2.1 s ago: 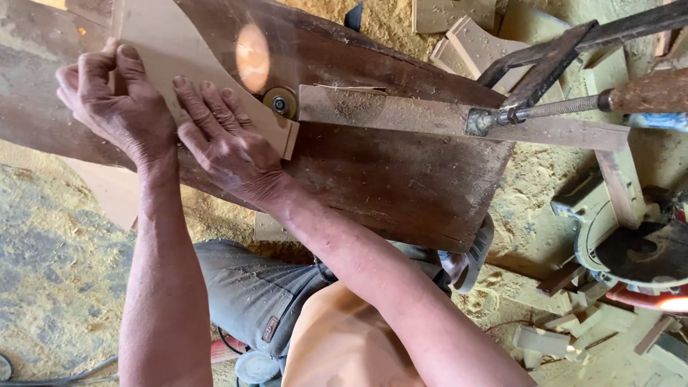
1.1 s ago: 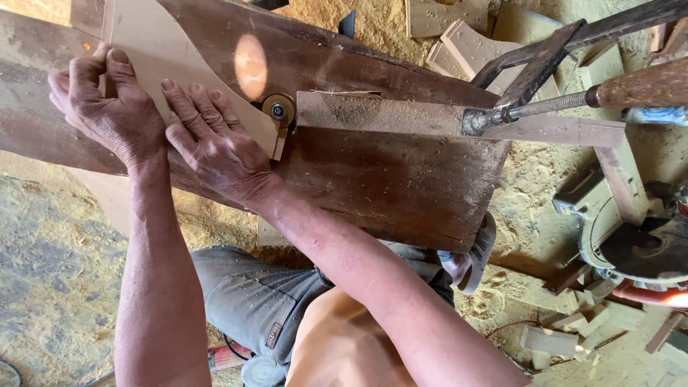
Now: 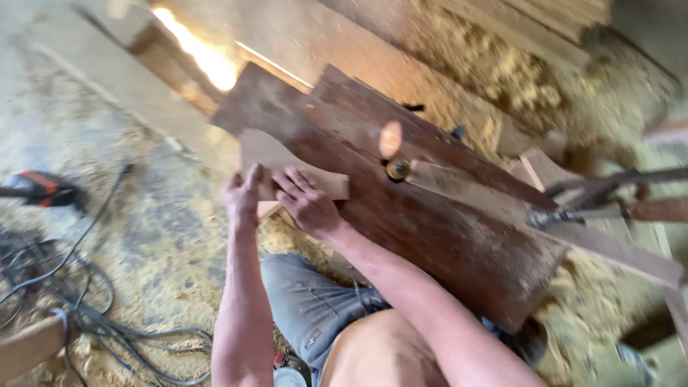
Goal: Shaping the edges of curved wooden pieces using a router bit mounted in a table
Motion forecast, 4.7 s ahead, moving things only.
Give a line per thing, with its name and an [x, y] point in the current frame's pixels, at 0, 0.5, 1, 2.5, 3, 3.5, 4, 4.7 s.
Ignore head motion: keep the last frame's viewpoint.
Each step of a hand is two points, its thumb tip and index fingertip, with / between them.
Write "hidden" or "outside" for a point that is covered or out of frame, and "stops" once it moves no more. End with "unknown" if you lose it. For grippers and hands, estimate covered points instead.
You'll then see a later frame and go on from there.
smooth pale curved wooden bracket: [282, 167] [250, 349] [236, 386] [278, 351] [263, 360] [255, 357] [241, 373] [252, 375]
left hand: [261, 162]/[258, 166] [196, 323]/[215, 296] [237, 326]/[238, 329] [259, 287]/[278, 276] [252, 332]/[267, 284] [260, 314]/[271, 290] [241, 327]/[251, 322] [237, 319]/[262, 297]
right hand: [288, 197]/[277, 191] [314, 379]/[303, 360] outside outside/[272, 372] outside/[260, 371] outside outside outside

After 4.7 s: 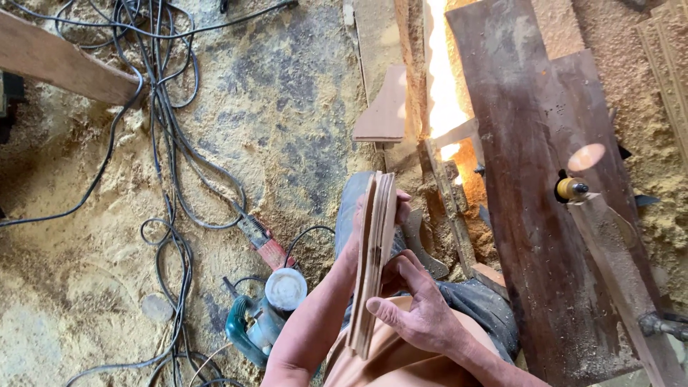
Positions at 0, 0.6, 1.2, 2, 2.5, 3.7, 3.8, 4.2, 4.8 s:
smooth pale curved wooden bracket: [374, 256] [412, 252] [516, 262] [567, 258] [564, 249] [566, 240] [566, 240] [569, 234] [564, 219]
left hand: [377, 199]/[407, 199] [379, 189]/[412, 187] [500, 231]/[500, 221] [563, 233]/[573, 221] [556, 221]/[566, 210] [555, 214]/[568, 202] [554, 213]/[566, 202] [552, 209]/[562, 197] [553, 197]/[562, 186]
right hand: [370, 299]/[378, 287] [416, 296]/[426, 274] [528, 299]/[520, 289] [520, 297]/[564, 278] [521, 283]/[571, 266] [525, 278]/[574, 259] [526, 277]/[574, 258] [535, 273]/[581, 254] [548, 262]/[561, 248]

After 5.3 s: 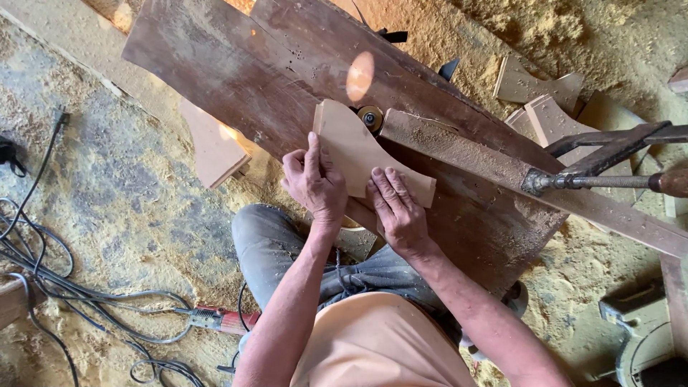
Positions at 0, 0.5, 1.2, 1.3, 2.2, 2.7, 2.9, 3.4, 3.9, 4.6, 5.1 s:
smooth pale curved wooden bracket: [360, 154] [345, 138] [332, 114] [328, 108] [263, 68] [214, 183] [191, 261] [164, 268] [208, 236] [187, 157] [187, 157]
rough-edged yellowish curved wooden bracket: [356, 242] [356, 242] [356, 242] [356, 242] [356, 242] [356, 242] [356, 242] [298, 232] [268, 201] [194, 259] [203, 297]
left hand: [321, 149]/[316, 133] [309, 122]/[304, 106] [296, 88]/[293, 73] [292, 81]/[290, 67] [208, 50]/[195, 34] [151, 169]/[190, 161] [158, 209]/[168, 221] [109, 242]/[102, 250] [131, 229]/[161, 227] [150, 234]/[184, 231] [202, 343]/[196, 327]
right hand: [379, 199]/[368, 182] [361, 184]/[347, 169] [344, 163]/[331, 145] [340, 157]/[326, 139] [271, 115]/[259, 103] [188, 322]/[187, 313] [272, 277]/[269, 266] [319, 252]/[295, 214] [273, 230]/[279, 190] [207, 259]/[192, 230] [263, 296]/[237, 241]

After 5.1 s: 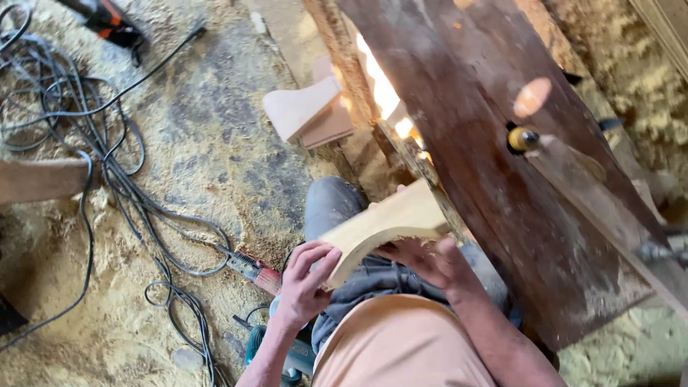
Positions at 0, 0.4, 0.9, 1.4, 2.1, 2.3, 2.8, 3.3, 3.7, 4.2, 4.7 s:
rough-edged yellowish curved wooden bracket: [382, 226] [438, 265] [476, 281] [503, 272] [536, 248] [544, 237] [551, 217] [545, 210] [543, 206] stops
left hand: [328, 271]/[337, 253] [388, 316]/[398, 299] [454, 287]/[442, 237] [497, 247]/[494, 217] [534, 228]/[540, 213] [547, 222]/[546, 203] [545, 205]/[541, 194] [538, 196]/[537, 188] [537, 192]/[536, 184] [533, 189]/[535, 181] [534, 186]/[537, 178]
right hand: [449, 245]/[398, 192] [486, 308]/[457, 285] [512, 302]/[520, 288] [528, 302]/[528, 326] [532, 292]/[569, 269] [544, 281]/[576, 257] [552, 260]/[573, 240] [550, 250]/[572, 233] [549, 246]/[571, 229] stops

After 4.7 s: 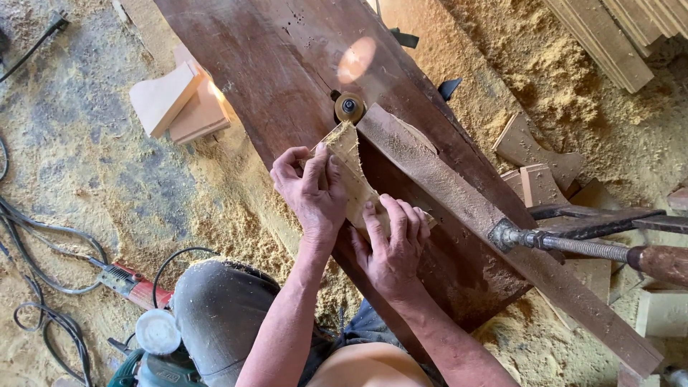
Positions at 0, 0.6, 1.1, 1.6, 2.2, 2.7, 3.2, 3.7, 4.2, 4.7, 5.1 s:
rough-edged yellowish curved wooden bracket: [358, 181] [358, 180] [359, 178] [359, 176] [350, 167] [348, 163] [347, 157] [344, 152] [335, 136] [336, 129] [336, 121]
left hand: [330, 157]/[326, 147] [330, 154]/[328, 146] [329, 152]/[327, 146] [329, 148]/[327, 141] [322, 140]/[319, 135] [316, 133]/[316, 128] [315, 126]/[314, 124] [312, 117]/[309, 108] [308, 106]/[306, 95] [308, 93]/[305, 82] [308, 83]/[307, 73]
right hand: [351, 225]/[367, 202] [351, 224]/[367, 201] [352, 221]/[368, 198] [353, 219]/[369, 194] [352, 208]/[364, 186] [346, 207]/[359, 181] [347, 203]/[358, 178] [350, 194]/[348, 176] [329, 187]/[336, 159] [335, 180]/[336, 159] [333, 173]/[333, 153]

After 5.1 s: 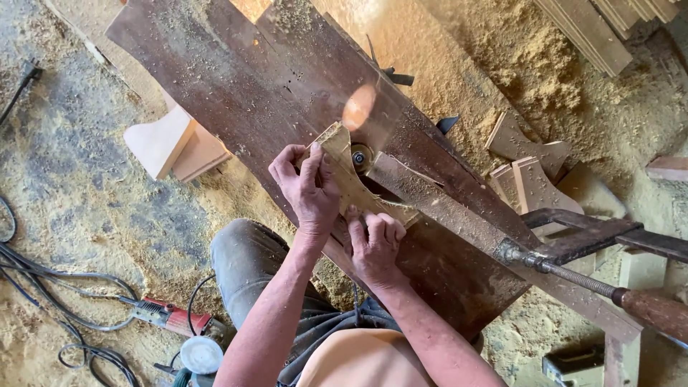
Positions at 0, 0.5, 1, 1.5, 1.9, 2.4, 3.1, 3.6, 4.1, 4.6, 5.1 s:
rough-edged yellowish curved wooden bracket: [350, 183] [349, 177] [348, 172] [347, 165] [345, 160] [342, 150] [339, 145] [337, 142] [335, 137] stops
left hand: [322, 155]/[320, 147] [321, 143]/[320, 137] [323, 129]/[323, 126] [326, 118]/[326, 116] [330, 111]/[328, 107] [328, 103]/[325, 100] [327, 95]/[325, 93] [324, 90]/[323, 92] [324, 86]/[323, 88] [325, 81]/[325, 68] [322, 81]/[324, 77]
right hand: [352, 226]/[350, 208] [345, 217]/[343, 199] [333, 212]/[336, 193] [326, 201]/[329, 189] [321, 189]/[325, 183] [318, 183]/[320, 173] [316, 178]/[316, 171] [314, 174]/[312, 173] [311, 174]/[306, 169] [308, 172]/[304, 162] [307, 169]/[302, 163]

